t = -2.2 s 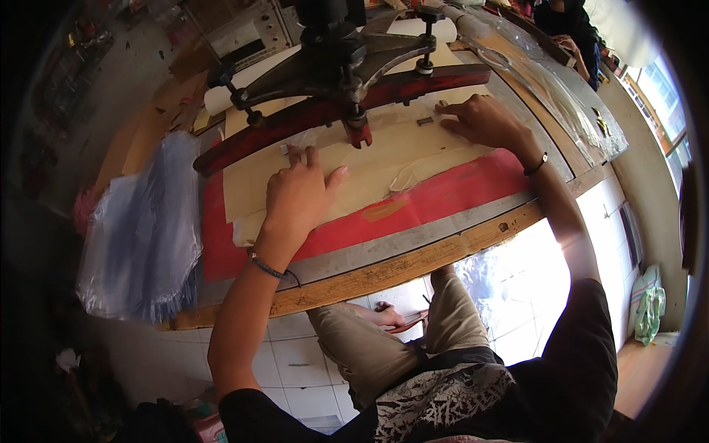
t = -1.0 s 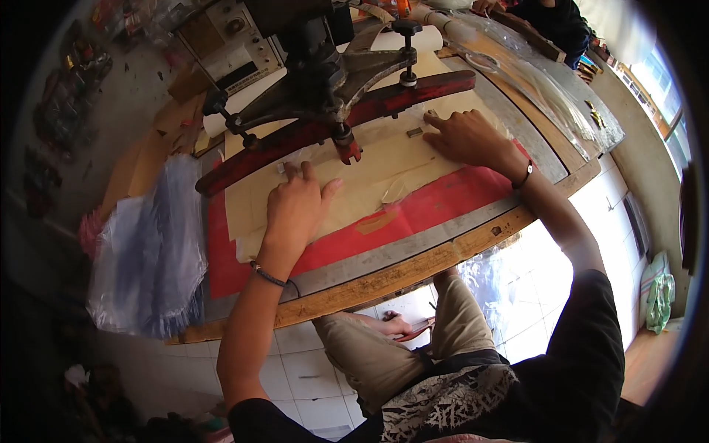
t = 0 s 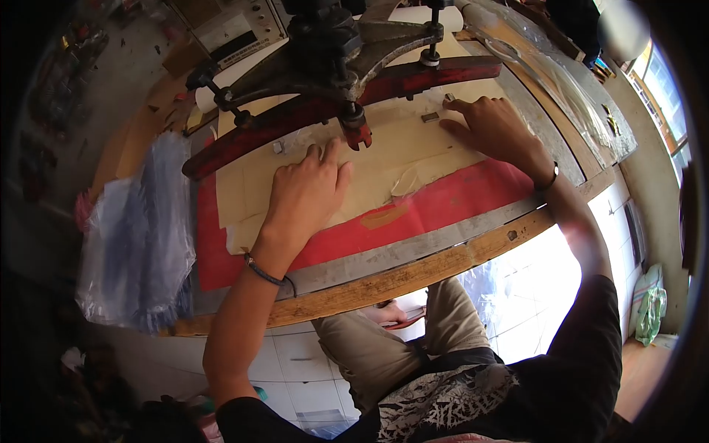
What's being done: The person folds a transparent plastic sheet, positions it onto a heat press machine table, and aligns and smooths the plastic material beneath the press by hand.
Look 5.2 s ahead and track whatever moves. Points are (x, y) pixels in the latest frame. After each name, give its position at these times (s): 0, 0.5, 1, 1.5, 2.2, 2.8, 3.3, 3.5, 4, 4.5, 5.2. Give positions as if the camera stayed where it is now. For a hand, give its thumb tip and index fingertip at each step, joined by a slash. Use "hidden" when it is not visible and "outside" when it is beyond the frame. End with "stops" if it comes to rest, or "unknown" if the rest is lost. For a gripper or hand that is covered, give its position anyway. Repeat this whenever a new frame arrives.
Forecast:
left hand: (344, 167)/(333, 141) (344, 161)/(335, 139) (340, 160)/(341, 135) (336, 158)/(338, 138) (292, 172)/(299, 155) (279, 173)/(284, 147) (283, 175)/(285, 154) (282, 175)/(284, 156) (287, 177)/(286, 158) (290, 181)/(285, 157) (280, 170)/(286, 148)
right hand: (447, 123)/(451, 107) (441, 124)/(440, 110) (431, 129)/(423, 111) (413, 141)/(406, 122) (448, 111)/(446, 107) (449, 112)/(449, 107) (444, 111)/(445, 108) (446, 111)/(447, 108) (458, 116)/(447, 107) (456, 117)/(444, 106) (469, 117)/(459, 108)

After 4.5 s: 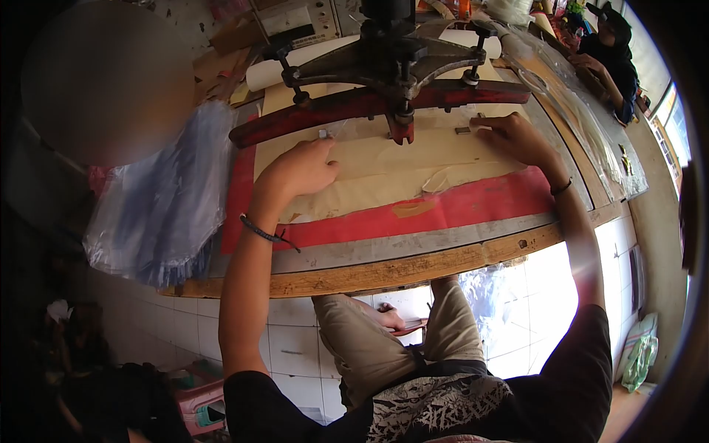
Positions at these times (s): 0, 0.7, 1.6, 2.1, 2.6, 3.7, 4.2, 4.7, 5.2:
left hand: (332, 164)/(328, 143) (325, 151)/(332, 134) (330, 156)/(336, 138) (338, 182)/(350, 152) (347, 194)/(350, 153) (319, 142)/(295, 147) (378, 215)/(330, 198) (387, 229)/(347, 210) (382, 229)/(345, 211)
right hand: (486, 133)/(476, 122) (497, 134)/(489, 126) (495, 135)/(501, 138) (498, 129)/(524, 135) (500, 107)/(505, 92) (494, 113)/(495, 91) (494, 112)/(495, 92) (495, 114)/(496, 90) (456, 176)/(467, 179)

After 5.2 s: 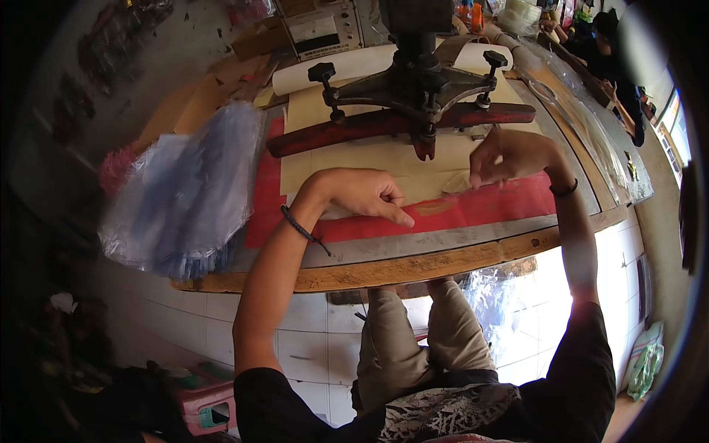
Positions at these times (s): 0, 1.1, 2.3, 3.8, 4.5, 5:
left hand: (407, 227)/(373, 209) (388, 176)/(363, 141) (389, 179)/(360, 147) (380, 214)/(341, 222) stops
right hand: (475, 178)/(485, 181) (490, 170)/(490, 134) (491, 167)/(494, 140) (493, 201)/(504, 205) stops

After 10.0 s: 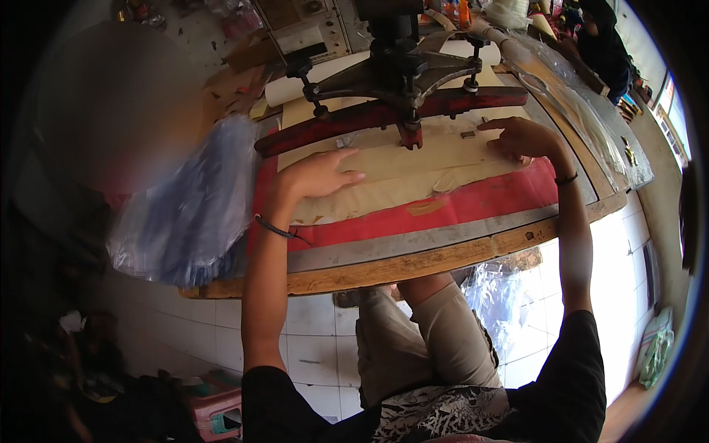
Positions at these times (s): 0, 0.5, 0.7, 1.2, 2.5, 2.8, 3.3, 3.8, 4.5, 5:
clear plastic strip: hidden hidden hidden hidden (513, 91) (436, 169) (437, 187) (416, 167) (432, 160) (433, 161)
left hand: (362, 177)/(355, 146) (359, 177)/(352, 159) (365, 181)/(359, 160) (370, 182)/(355, 165) (389, 186)/(371, 190) (429, 189)/(422, 175) (427, 194)/(424, 185) (381, 173)/(384, 166) (384, 166)/(387, 161) (386, 165)/(393, 161)
right hand: (493, 146)/(481, 130) (501, 127)/(503, 131) (535, 59)/(537, 73) (563, 97)/(569, 93) (519, 67)/(516, 65) (465, 159)/(470, 151) (456, 193)/(449, 185) (467, 167)/(451, 162) (476, 158)/(474, 154) (474, 159)/(476, 155)

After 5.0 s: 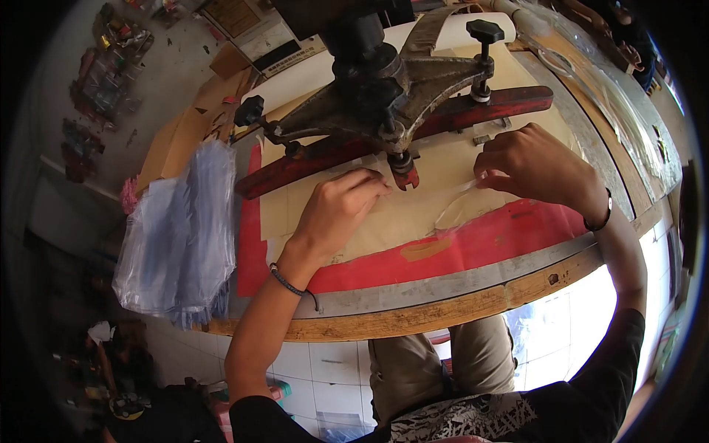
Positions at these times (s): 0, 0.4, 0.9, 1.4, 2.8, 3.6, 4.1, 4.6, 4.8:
clear plastic strip: (434, 188) (435, 191) (433, 189) (431, 189) (429, 179) (429, 173) stops
left hand: (375, 194)/(383, 190) (379, 191)/(384, 187) (375, 189)/(379, 184) (372, 189)/(377, 185) (375, 188)/(380, 181) stops
right hand: (489, 182)/(492, 175) (491, 181)/(498, 176) (488, 181)/(491, 174) (486, 182)/(492, 176) (479, 160)/(475, 154) (481, 159)/(478, 151) (479, 152)/(476, 144) stops

